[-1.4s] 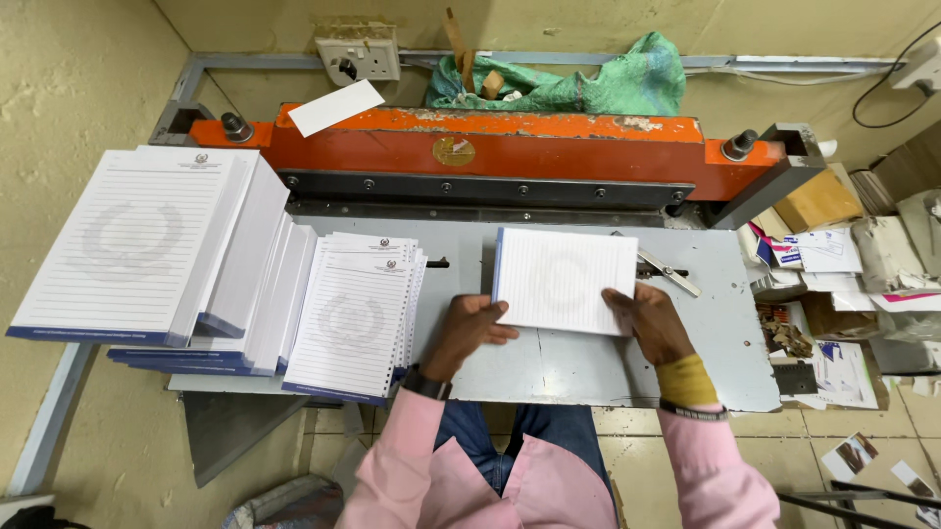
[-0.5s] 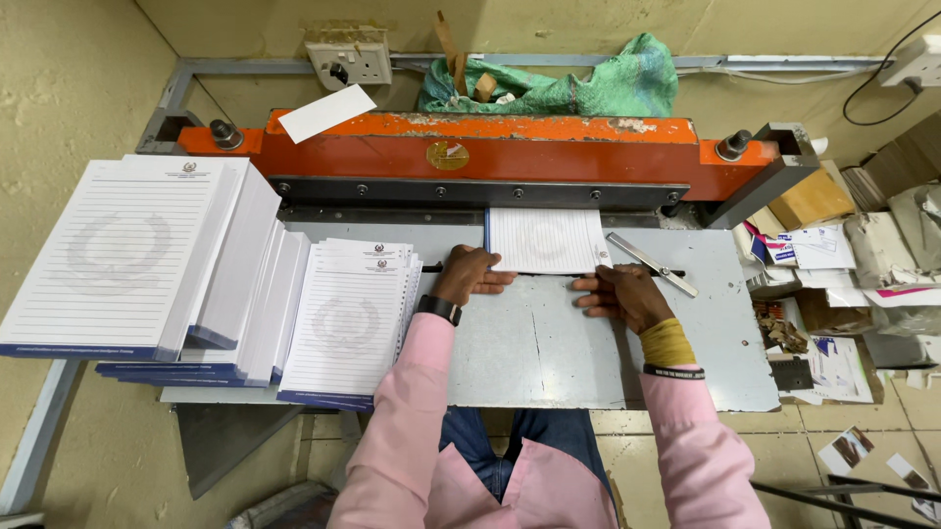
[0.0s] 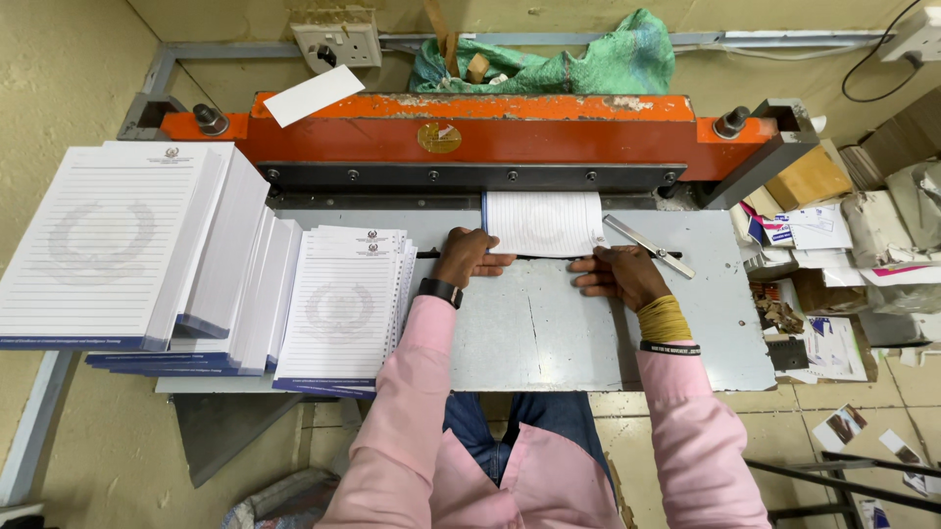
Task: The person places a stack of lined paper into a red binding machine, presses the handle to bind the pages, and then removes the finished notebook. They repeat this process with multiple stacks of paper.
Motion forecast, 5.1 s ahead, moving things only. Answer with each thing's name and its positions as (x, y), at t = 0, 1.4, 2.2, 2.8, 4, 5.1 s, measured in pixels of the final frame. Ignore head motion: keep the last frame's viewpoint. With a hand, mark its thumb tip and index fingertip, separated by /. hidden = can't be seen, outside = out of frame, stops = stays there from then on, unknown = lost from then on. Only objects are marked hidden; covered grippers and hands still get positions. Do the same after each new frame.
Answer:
stack of lined paper: (543, 225) (575, 261) (418, 290) (332, 308) stops
stack of lined paper: hidden hidden hidden (111, 229) (521, 322) (534, 314)
left hand: (494, 241)/(490, 244) (511, 289)/(517, 294) (392, 413)/(407, 397) (473, 430)/(465, 439) (478, 339)/(476, 327) (486, 320)/(483, 321)
right hand: (593, 249)/(581, 259) (634, 307)/(613, 311) (453, 312)/(441, 301) (122, 331)/(132, 283) (503, 393)/(491, 375) (589, 328)/(590, 331)

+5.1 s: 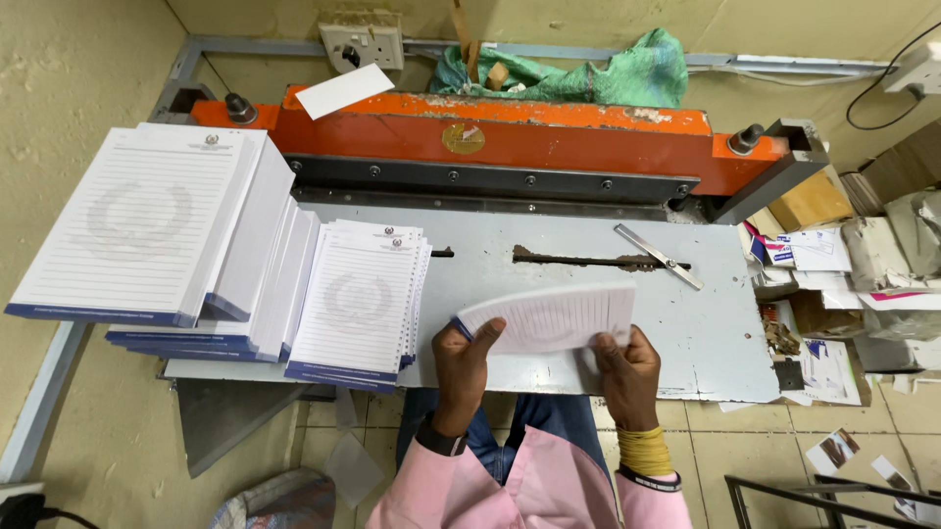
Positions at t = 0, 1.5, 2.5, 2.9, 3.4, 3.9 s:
stack of lined paper: (547, 320) (590, 349) (575, 299) (567, 239) (565, 227) (566, 227)
left hand: (501, 323)/(497, 325) (526, 318)/(518, 322) (498, 324)/(501, 336) (509, 254)/(498, 260) (509, 241)/(500, 247) (511, 242)/(502, 247)
right hand: (599, 337)/(601, 340) (636, 326)/(623, 326) (609, 307)/(601, 307) (605, 255)/(599, 264) stops

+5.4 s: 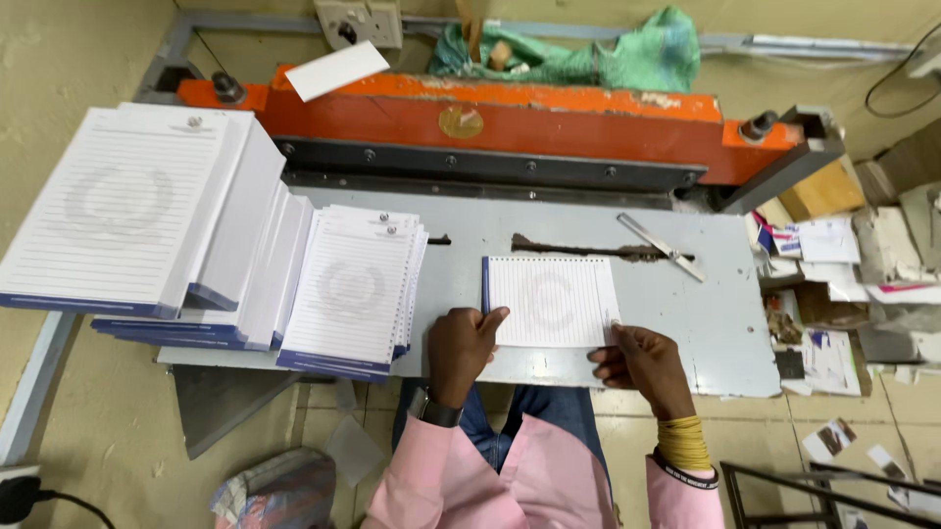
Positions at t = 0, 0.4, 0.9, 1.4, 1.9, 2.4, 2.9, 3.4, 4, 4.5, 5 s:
thin bunch of punched lined sheets: hidden hidden hidden (564, 314) (579, 323) (583, 311) (599, 377) (594, 383) (594, 385) (589, 390) (585, 393)
left hand: (506, 319)/(494, 349) (542, 335)/(531, 316) (547, 344)/(544, 325) (495, 317)/(463, 288) (489, 307)/(493, 302) (557, 327)/(569, 311) (563, 352)/(572, 355) (567, 354)/(579, 356) (559, 356)/(573, 359) (553, 358)/(565, 362) (551, 360)/(563, 366)
right hand: (615, 336)/(605, 347) (607, 332)/(629, 317) (588, 339)/(616, 314) (627, 341)/(619, 323) (651, 363)/(644, 348) (576, 359)/(574, 328) (615, 345)/(616, 346) (623, 348)/(617, 356) (624, 349)/(618, 357) (623, 348)/(608, 362) (620, 343)/(601, 355)

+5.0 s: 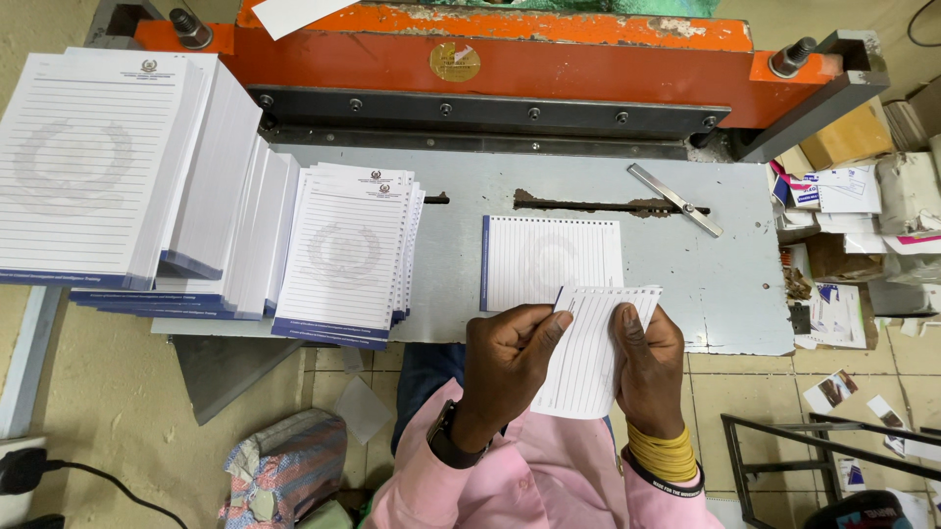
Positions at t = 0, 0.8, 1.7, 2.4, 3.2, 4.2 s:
stack of lined paper: (551, 262) (551, 262) (556, 262) (546, 393) (366, 242) (360, 213)
thin bunch of punched lined sheets: (591, 350) (595, 347) (569, 268) hidden hidden hidden
left hand: (556, 317)/(568, 322) (549, 314)/(564, 324) (517, 257)/(487, 254) (491, 373)/(500, 357) (352, 308)/(358, 280) (379, 362)/(372, 332)
right hand: (629, 297)/(608, 309) (628, 304)/(616, 320) (601, 244)/(627, 220) (628, 366)/(597, 371) (647, 258)/(642, 250) (105, 270)/(125, 225)

